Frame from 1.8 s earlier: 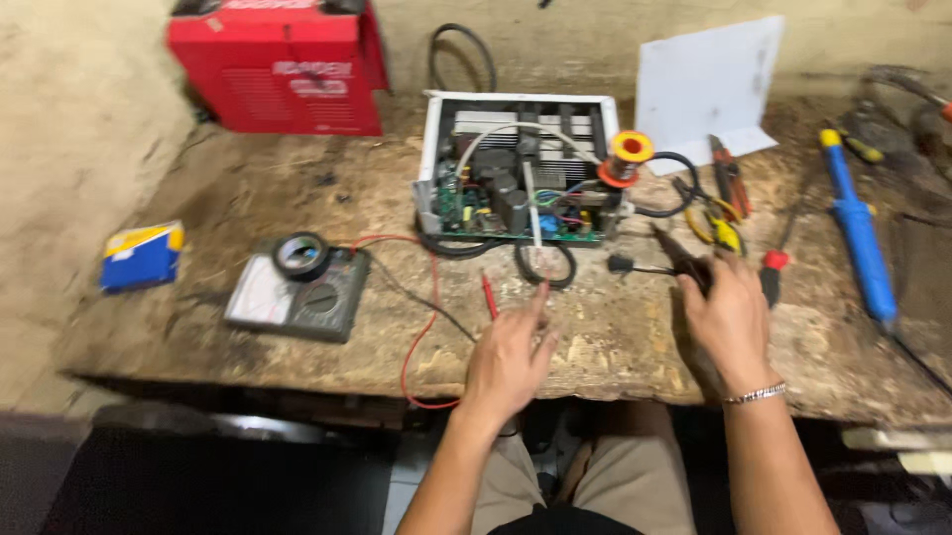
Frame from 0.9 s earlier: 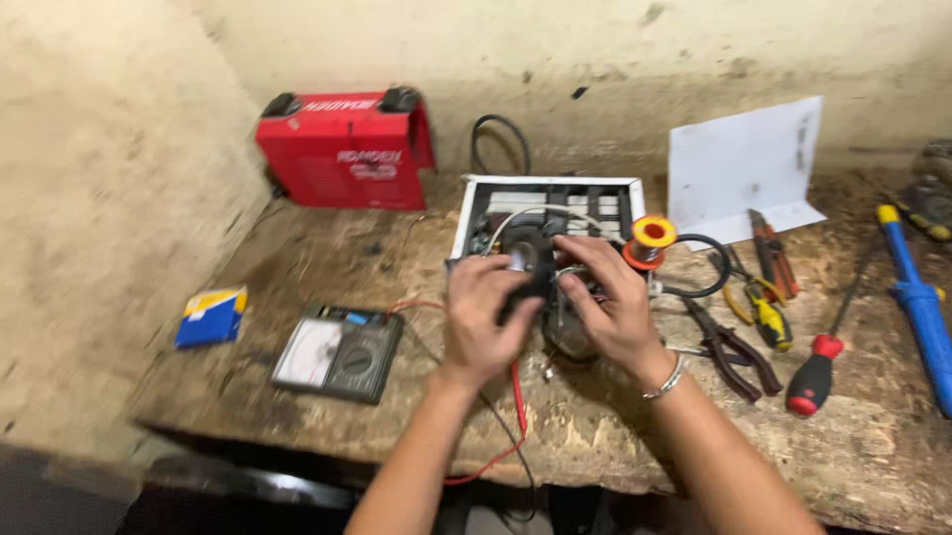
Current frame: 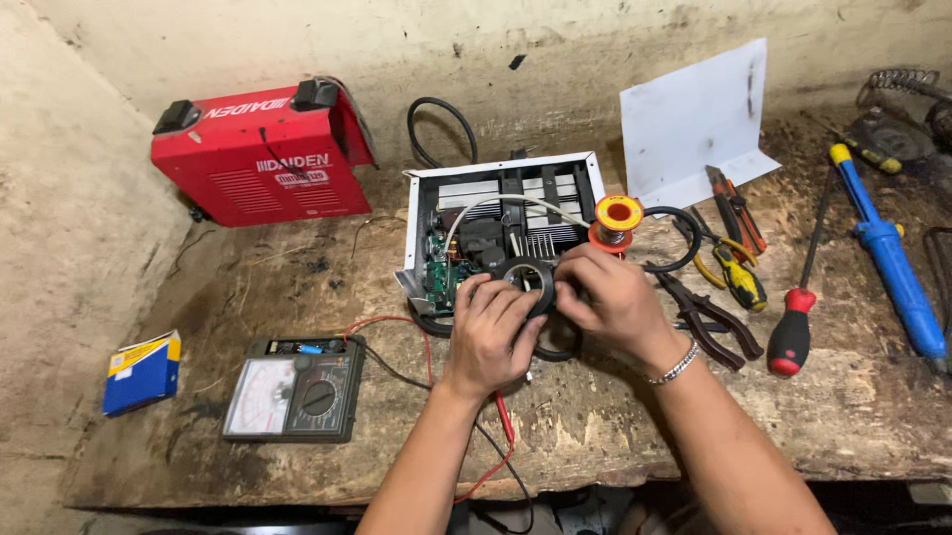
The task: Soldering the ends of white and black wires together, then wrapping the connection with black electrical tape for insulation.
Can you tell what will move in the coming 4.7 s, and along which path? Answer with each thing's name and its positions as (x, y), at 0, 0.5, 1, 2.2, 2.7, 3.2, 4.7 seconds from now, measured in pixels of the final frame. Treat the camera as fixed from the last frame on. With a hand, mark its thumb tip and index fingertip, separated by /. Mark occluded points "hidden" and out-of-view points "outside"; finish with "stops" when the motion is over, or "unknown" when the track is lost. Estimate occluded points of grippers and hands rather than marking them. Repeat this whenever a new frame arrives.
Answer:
black electrical tape roll: (524, 284) (516, 285) (523, 284) (523, 274) (526, 266) (520, 272) (506, 272)
left hand: (546, 317)/(541, 295) (541, 317)/(533, 294) (542, 318)/(535, 295) (538, 299)/(527, 283) (539, 287)/(529, 274) (537, 291)/(524, 277) (538, 292)/(521, 274)
right hand: (555, 283)/(558, 279) (552, 286)/(547, 268) (557, 292)/(557, 290) (551, 282)/(541, 261) (548, 280)/(539, 251) (548, 279)/(539, 255) (545, 274)/(535, 261)

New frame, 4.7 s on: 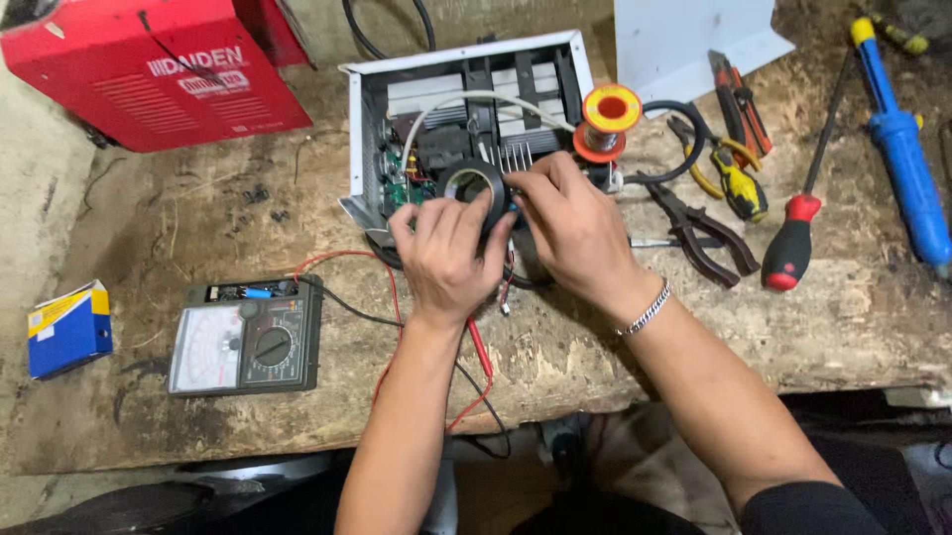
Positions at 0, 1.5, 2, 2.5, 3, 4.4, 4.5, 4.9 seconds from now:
black electrical tape roll: (472, 192) (460, 187) (216, 293) (220, 316) stops
white-sleeved wire with connector: (509, 275) (509, 275) (509, 275) (509, 275) (515, 217) (484, 213) stops
small piece of black tape: hidden hidden hidden hidden (518, 248) (500, 256) stops
left hand: (512, 214)/(490, 194) (501, 221)/(483, 189) (255, 310)/(232, 295) (501, 294)/(475, 270) (510, 270)/(513, 262) (495, 268)/(489, 256) stops
right hand: (519, 192)/(507, 177) (514, 188)/(518, 188) (616, 144)/(622, 136) (539, 242)/(533, 216) (520, 261)/(513, 230) (509, 261)/(503, 250) stops

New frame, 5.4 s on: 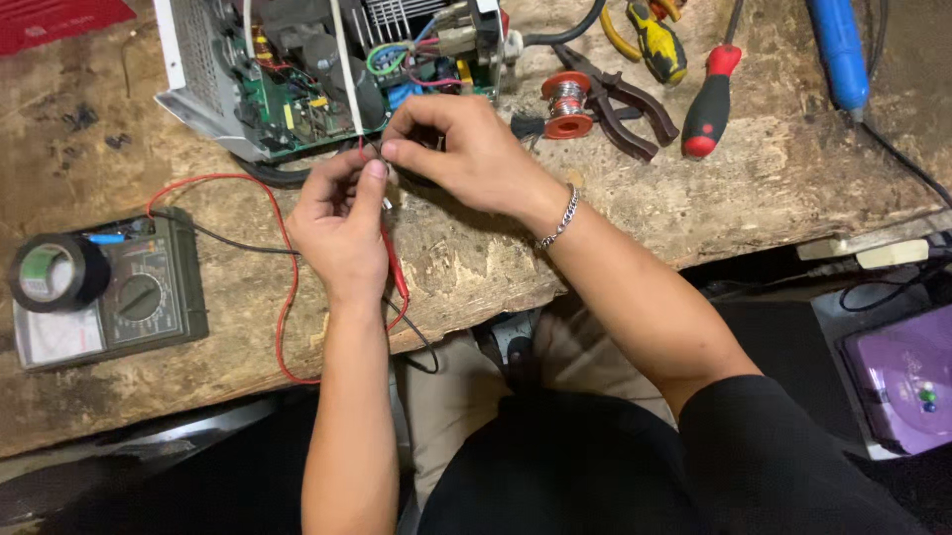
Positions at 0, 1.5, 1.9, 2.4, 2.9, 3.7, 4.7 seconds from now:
white-sleeved wire with connector: (350, 86) (308, 80) (315, 70) (310, 73) (309, 71) (304, 71) (323, 77)

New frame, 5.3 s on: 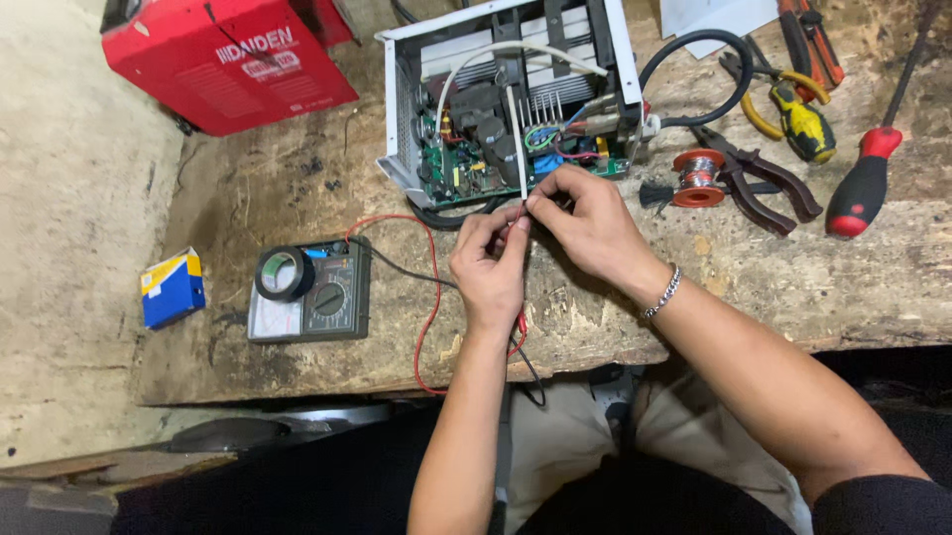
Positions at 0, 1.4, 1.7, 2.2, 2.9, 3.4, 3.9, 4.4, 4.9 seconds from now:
left hand: (525, 221)/(520, 211) (524, 218)/(518, 215) (504, 216)/(509, 218) (513, 219)/(514, 214) (510, 215)/(508, 216) (519, 218)/(518, 214) (517, 220)/(516, 210) (518, 221)/(522, 204) (505, 221)/(495, 203)
right hand: (534, 202)/(535, 204) (533, 211)/(526, 198) (526, 220)/(520, 206) (535, 209)/(531, 207) (535, 214)/(530, 200) (540, 208)/(535, 207) (530, 209)/(532, 208) stops

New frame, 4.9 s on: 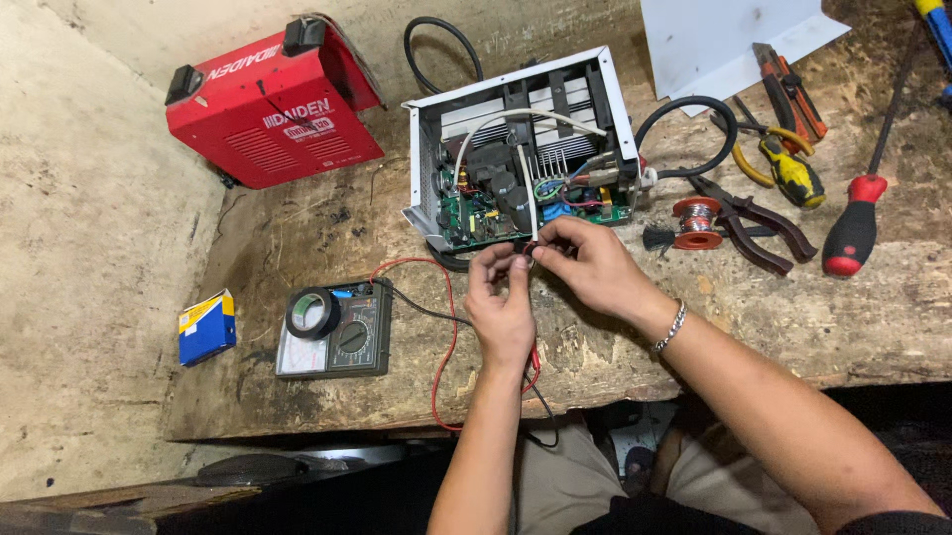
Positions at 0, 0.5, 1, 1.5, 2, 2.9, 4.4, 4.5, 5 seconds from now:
left hand: (517, 262)/(508, 246) (508, 262)/(499, 247) (521, 263)/(520, 246) (528, 265)/(527, 250) stops

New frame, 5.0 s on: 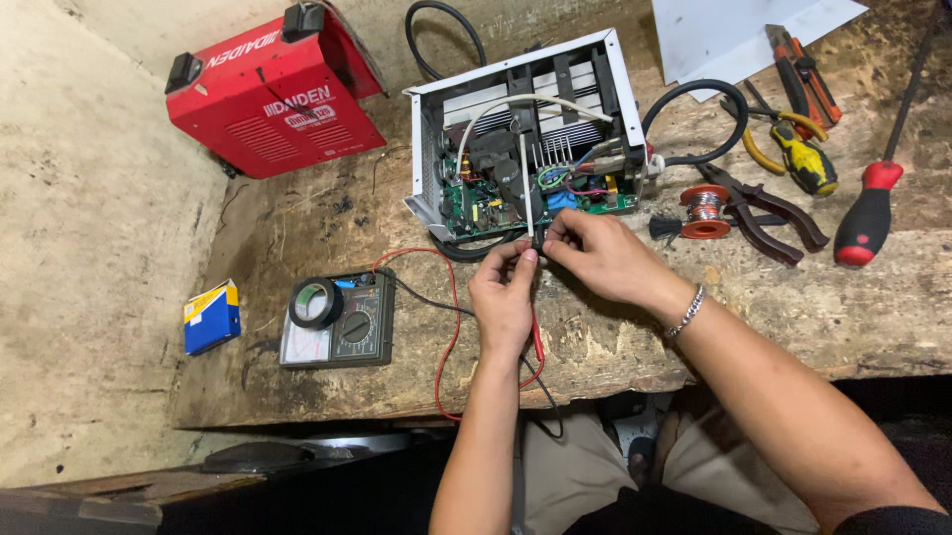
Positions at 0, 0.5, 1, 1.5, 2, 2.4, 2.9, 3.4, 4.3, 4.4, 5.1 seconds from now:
left hand: (532, 255)/(533, 247) (538, 252)/(534, 247) (527, 251)/(532, 248) (539, 254)/(539, 245) (535, 253)/(535, 247) (535, 254)/(533, 246) (534, 254)/(528, 241) (530, 253)/(523, 227) (528, 252)/(529, 245) stops
right hand: (549, 250)/(556, 250) (544, 257)/(546, 253) (544, 257)/(549, 257) (550, 249)/(555, 248) (547, 254)/(554, 250) (548, 249)/(552, 234) (543, 249)/(544, 246) (542, 245)/(547, 241) (537, 260)/(538, 244) stops

